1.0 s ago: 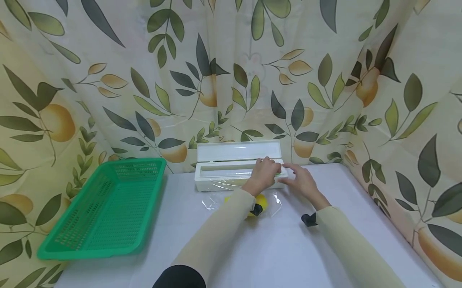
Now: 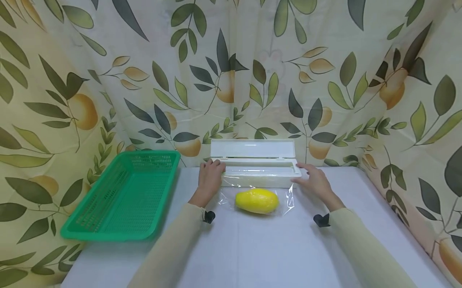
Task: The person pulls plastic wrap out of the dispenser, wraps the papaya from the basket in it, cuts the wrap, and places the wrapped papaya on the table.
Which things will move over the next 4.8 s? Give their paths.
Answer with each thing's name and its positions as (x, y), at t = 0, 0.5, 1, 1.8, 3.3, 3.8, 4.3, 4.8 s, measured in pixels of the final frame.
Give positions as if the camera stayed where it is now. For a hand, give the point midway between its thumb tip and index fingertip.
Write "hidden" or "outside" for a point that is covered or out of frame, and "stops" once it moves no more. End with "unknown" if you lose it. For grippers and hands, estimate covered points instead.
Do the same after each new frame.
sheet of clear plastic wrap: (256, 195) (256, 195) (256, 195) (254, 193) (257, 200) (258, 201) (258, 203) (257, 208)
left hand: (230, 172) (218, 172) (221, 170) (226, 174) (228, 187) (228, 188) (227, 190) (224, 199)
right hand: (302, 172) (302, 172) (303, 172) (300, 176) (304, 188) (302, 199) (304, 206) (304, 219)

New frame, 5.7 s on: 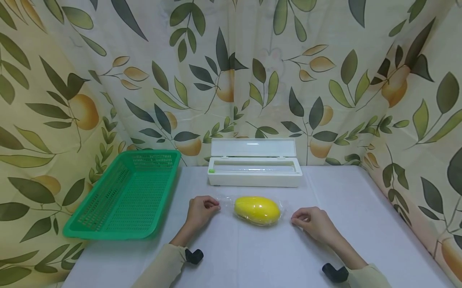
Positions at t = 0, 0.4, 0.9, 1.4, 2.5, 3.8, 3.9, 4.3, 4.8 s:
yellow papaya: (258, 210) (258, 209) (257, 209) (256, 208) (259, 196) (262, 197) (262, 197) (262, 201) (260, 204)
sheet of clear plastic wrap: (257, 210) (257, 209) (257, 209) (256, 208) (257, 196) (262, 197) (262, 197) (262, 201) (261, 206)
left hand: (228, 206) (228, 206) (227, 204) (224, 201) (230, 194) (268, 190) (268, 191) (267, 198) (262, 203)
right hand: (299, 221) (300, 221) (304, 214) (303, 211) (300, 188) (287, 180) (285, 180) (277, 188) (272, 197)

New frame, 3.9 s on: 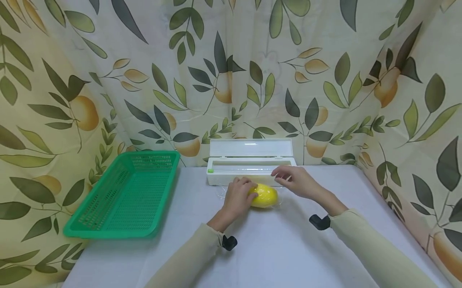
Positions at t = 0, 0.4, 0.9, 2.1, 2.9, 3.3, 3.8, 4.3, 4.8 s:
yellow papaya: (260, 196) (260, 200) (258, 203) (252, 210) stops
sheet of clear plastic wrap: (260, 196) (260, 200) (259, 204) (252, 212) (253, 212) (252, 209) stops
left hand: (266, 190) (264, 197) (260, 201) (252, 215) (252, 222) (260, 223) (258, 216) stops
right hand: (282, 178) (274, 187) (269, 195) (266, 214) (270, 232) (266, 221) (268, 217) (267, 214) (264, 214)

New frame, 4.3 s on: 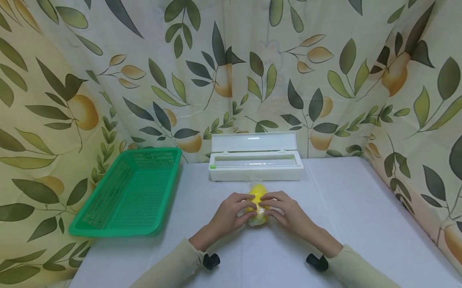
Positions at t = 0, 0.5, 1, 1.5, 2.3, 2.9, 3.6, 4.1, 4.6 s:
left hand: (265, 211) (261, 211) (261, 206) (260, 204) (260, 205) (264, 199) (274, 192) (267, 194) (266, 196)
right hand: (270, 210) (268, 210) (267, 208) (266, 206) (275, 200) (289, 193) (295, 194) (294, 193) (292, 185)

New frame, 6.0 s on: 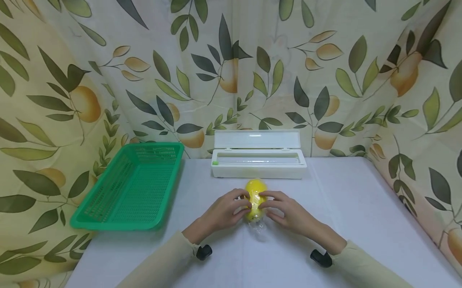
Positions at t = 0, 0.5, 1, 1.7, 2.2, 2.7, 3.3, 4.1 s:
left hand: (258, 211) (258, 217) (264, 212) (262, 202) (263, 205) (263, 202) (263, 201) (261, 197)
right hand: (271, 213) (272, 225) (266, 208) (269, 204) (266, 204) (265, 202) stops

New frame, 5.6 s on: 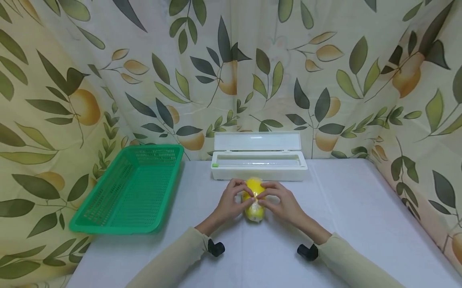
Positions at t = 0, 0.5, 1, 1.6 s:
yellow papaya: (254, 200) (253, 199) (247, 196) (245, 195)
sheet of clear plastic wrap: (254, 201) (253, 200) (247, 196) (245, 195)
left hand: (261, 198) (261, 197) (255, 193) (249, 193)
right hand: (266, 201) (268, 197) (272, 193) (273, 194)

